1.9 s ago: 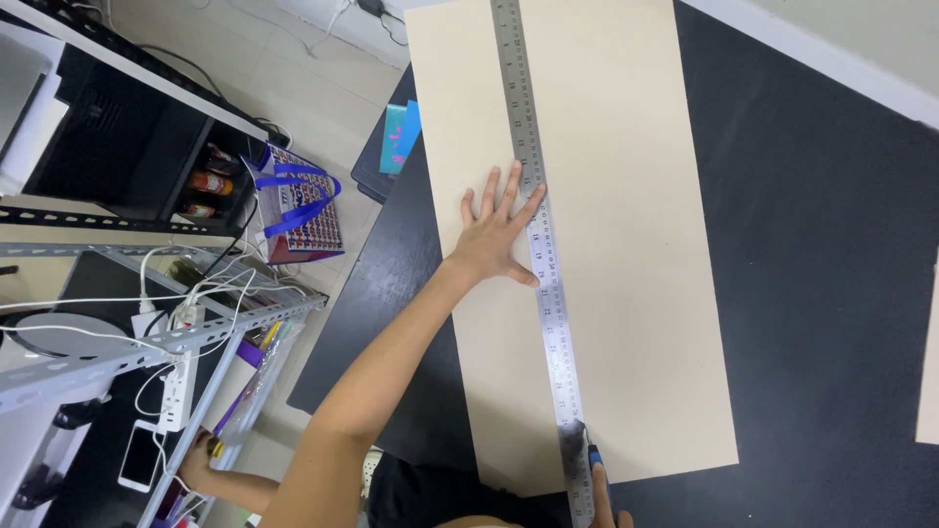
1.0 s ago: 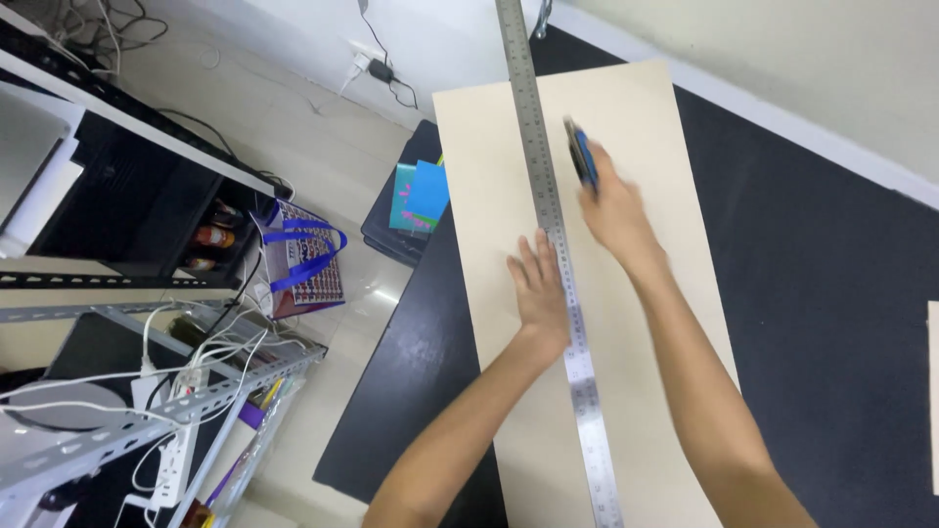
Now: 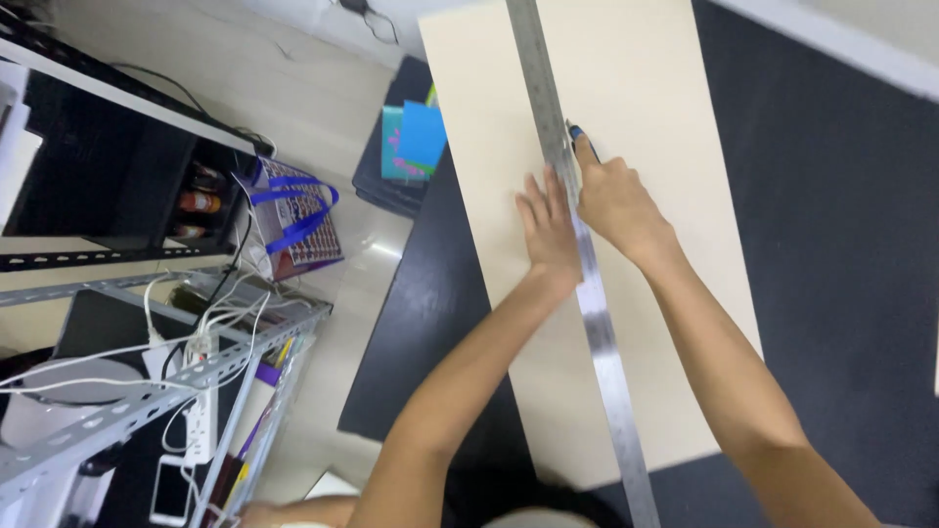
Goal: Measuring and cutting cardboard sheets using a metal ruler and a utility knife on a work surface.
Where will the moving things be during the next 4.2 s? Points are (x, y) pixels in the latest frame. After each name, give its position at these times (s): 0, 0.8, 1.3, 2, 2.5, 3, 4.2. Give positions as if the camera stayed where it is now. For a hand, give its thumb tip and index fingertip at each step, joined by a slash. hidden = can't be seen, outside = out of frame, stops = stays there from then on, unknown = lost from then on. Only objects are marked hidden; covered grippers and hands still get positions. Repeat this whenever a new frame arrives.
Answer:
blue and black utility knife: (578, 142) (655, 486) (725, 451) (664, 333) (553, 19) (556, 55) (550, 13)
left hand: (576, 256)/(563, 187) (577, 287)/(561, 187) stops
right hand: (591, 191)/(582, 143) outside/(669, 497) (721, 479)/(723, 429) (660, 352)/(677, 307) (562, 58)/(561, 11) (581, 91)/(553, 39) (566, 41)/(555, 3)

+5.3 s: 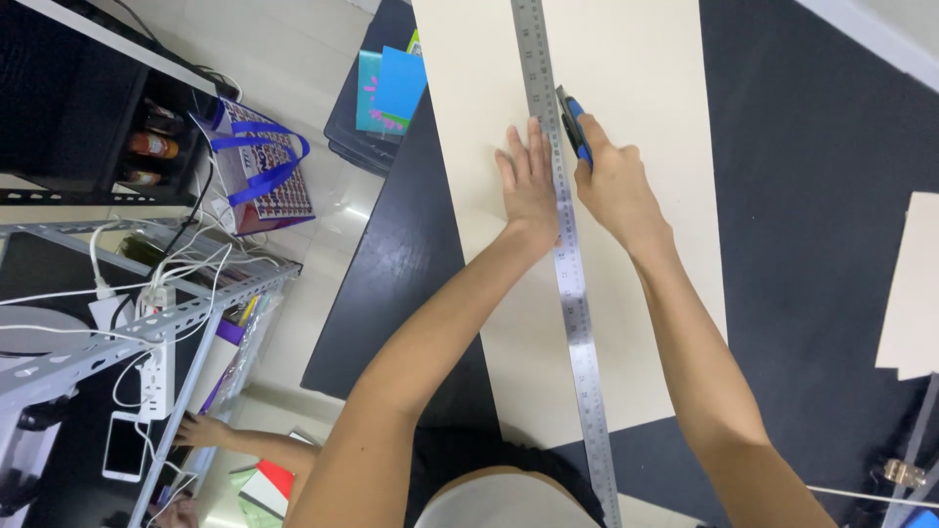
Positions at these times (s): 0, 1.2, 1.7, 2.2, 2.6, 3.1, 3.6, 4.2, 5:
blue and black utility knife: (575, 128) (620, 405) (627, 461) (685, 505) (632, 438) (613, 444) (623, 447) (670, 206) outside
right hand: (589, 160)/(579, 115) (630, 450)/(624, 409) (642, 516)/(630, 474) outside/(684, 474) (631, 466)/(649, 435) (619, 480)/(633, 453) (625, 486)/(644, 454) (669, 249)/(673, 198) outside

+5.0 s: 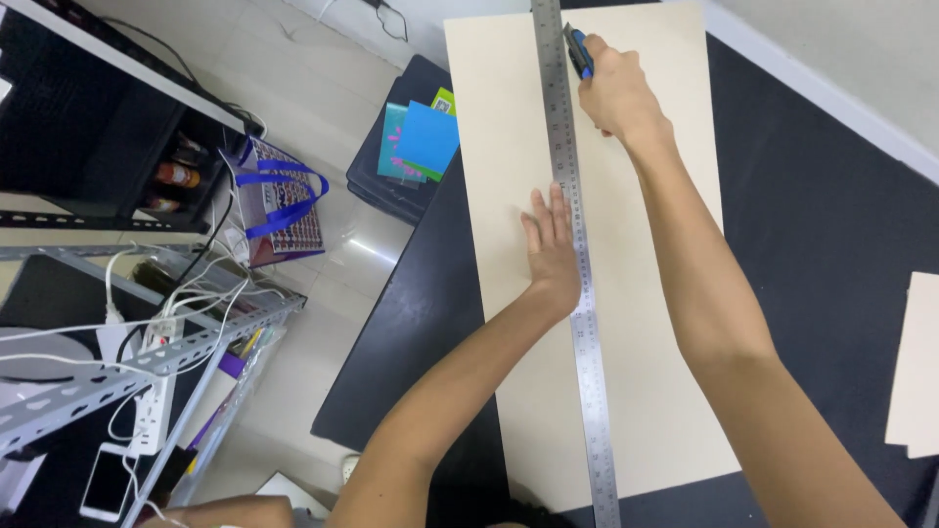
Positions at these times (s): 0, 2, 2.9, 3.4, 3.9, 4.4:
blue and black utility knife: (580, 54) outside (573, 39) (602, 258) (625, 501) (698, 357)
left hand: (548, 271)/(567, 203) (569, 302)/(555, 214) (558, 283)/(565, 204) (568, 278)/(567, 200) (572, 305)/(555, 221) (567, 301)/(564, 199)
right hand: (604, 80)/(583, 51) outside (590, 62)/(576, 28) (617, 295)/(608, 249) outside/(634, 517) (701, 390)/(694, 340)

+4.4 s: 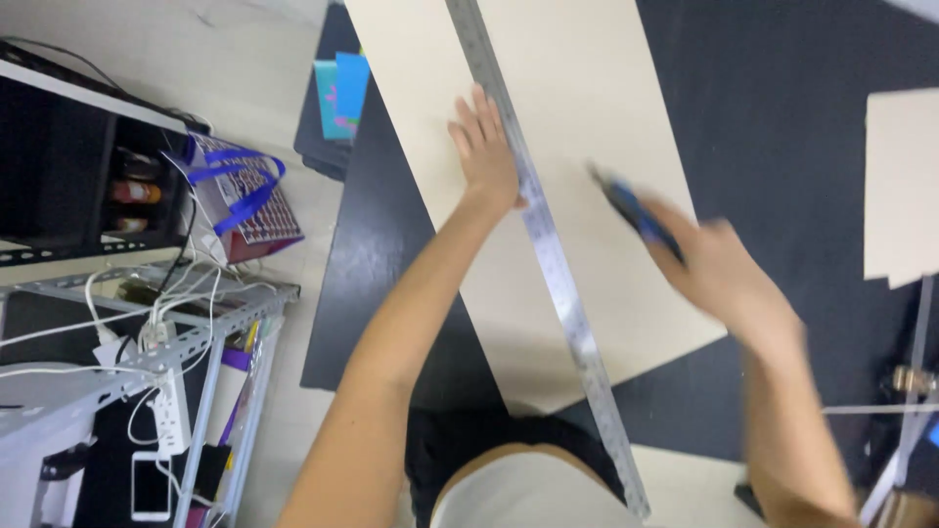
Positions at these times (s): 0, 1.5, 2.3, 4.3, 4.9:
blue and black utility knife: (638, 216) (618, 117) (817, 159) outside (562, 50)
wide beige cardboard sheet: (580, 191) (580, 191) (684, 182) (832, 298) (575, 209)
narrow beige cardboard strip: hidden hidden (495, 206) (481, 216) (308, 262)
left hand: (522, 209)/(492, 101) (522, 207)/(494, 110) (518, 261)/(471, 212) (455, 211)/(425, 173) (268, 236)/(240, 193)
right hand: (646, 246)/(632, 201) (623, 158)/(630, 129) (749, 191)/(790, 187) outside (607, 96)/(600, 65)

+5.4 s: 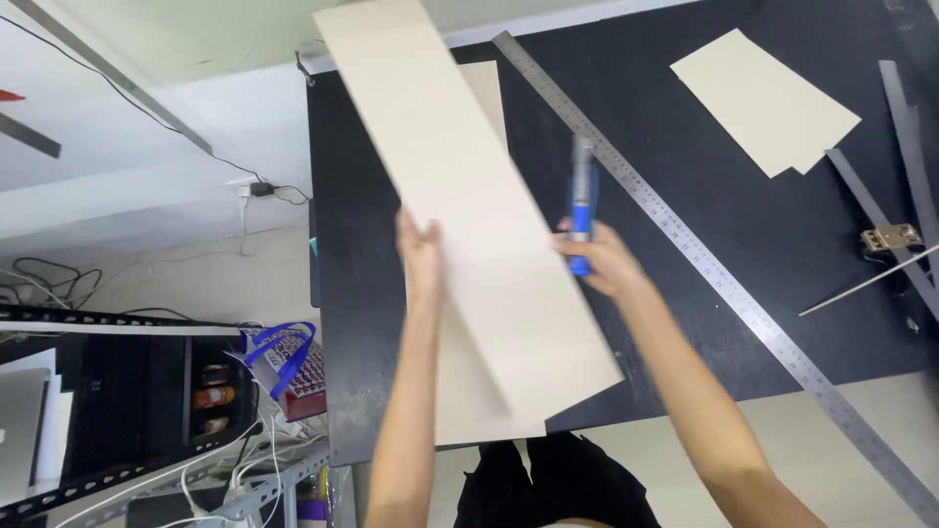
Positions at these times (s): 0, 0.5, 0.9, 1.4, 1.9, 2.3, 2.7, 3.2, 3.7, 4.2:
blue and black utility knife: (581, 208) (720, 282) (833, 342) (751, 386) (676, 428) (634, 349) (578, 323) (577, 329) (574, 323) (579, 330)
long metal ruler: (713, 273) (713, 273) (687, 221) (573, 246) (490, 264) (485, 259) (482, 249) (476, 239) (474, 237) (475, 225)
wide beige cardboard sheet: (462, 345) (465, 242) (435, 242) (435, 234) (438, 228) (461, 247) stops
narrow beige cardboard strip: (469, 208) (815, 232) (766, 147) stops
left hand: (441, 221)/(417, 205) (481, 403)/(470, 336) (501, 389)/(462, 338) (535, 351)/(484, 310) (519, 328)/(483, 303) (485, 273)/(443, 229) (454, 237)/(409, 180) (456, 237)/(413, 182) (456, 237)/(416, 183) (461, 230)/(412, 175)
right hand: (554, 246)/(563, 228) (815, 284)/(829, 258) (807, 383)/(842, 388) unknown

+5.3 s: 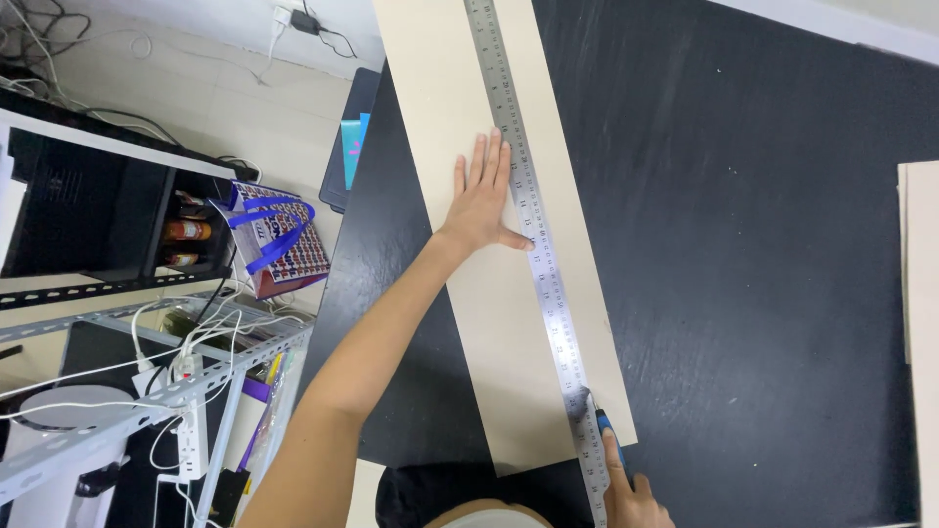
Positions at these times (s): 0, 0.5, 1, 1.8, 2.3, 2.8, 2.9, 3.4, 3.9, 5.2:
blue and black utility knife: (605, 428) (605, 426) (610, 418) outside (546, 210) (612, 468) (617, 493) (534, 57) outside (613, 288)
left hand: (533, 250)/(507, 143) (534, 248)/(507, 143) (526, 249)/(507, 144) (522, 232)/(511, 144) (529, 255)/(512, 148) (528, 255)/(510, 152) (528, 255)/(510, 150) (522, 256)/(505, 151) (529, 259)/(511, 152) (526, 251)/(507, 148)
right hand: (616, 484)/(607, 435) (613, 486)/(610, 434) (634, 470)/(615, 409) outside (569, 251)/(552, 206) outside/(622, 479) outside/(629, 507) (544, 101)/(543, 51) (498, 14)/outside (617, 318)/(605, 277)

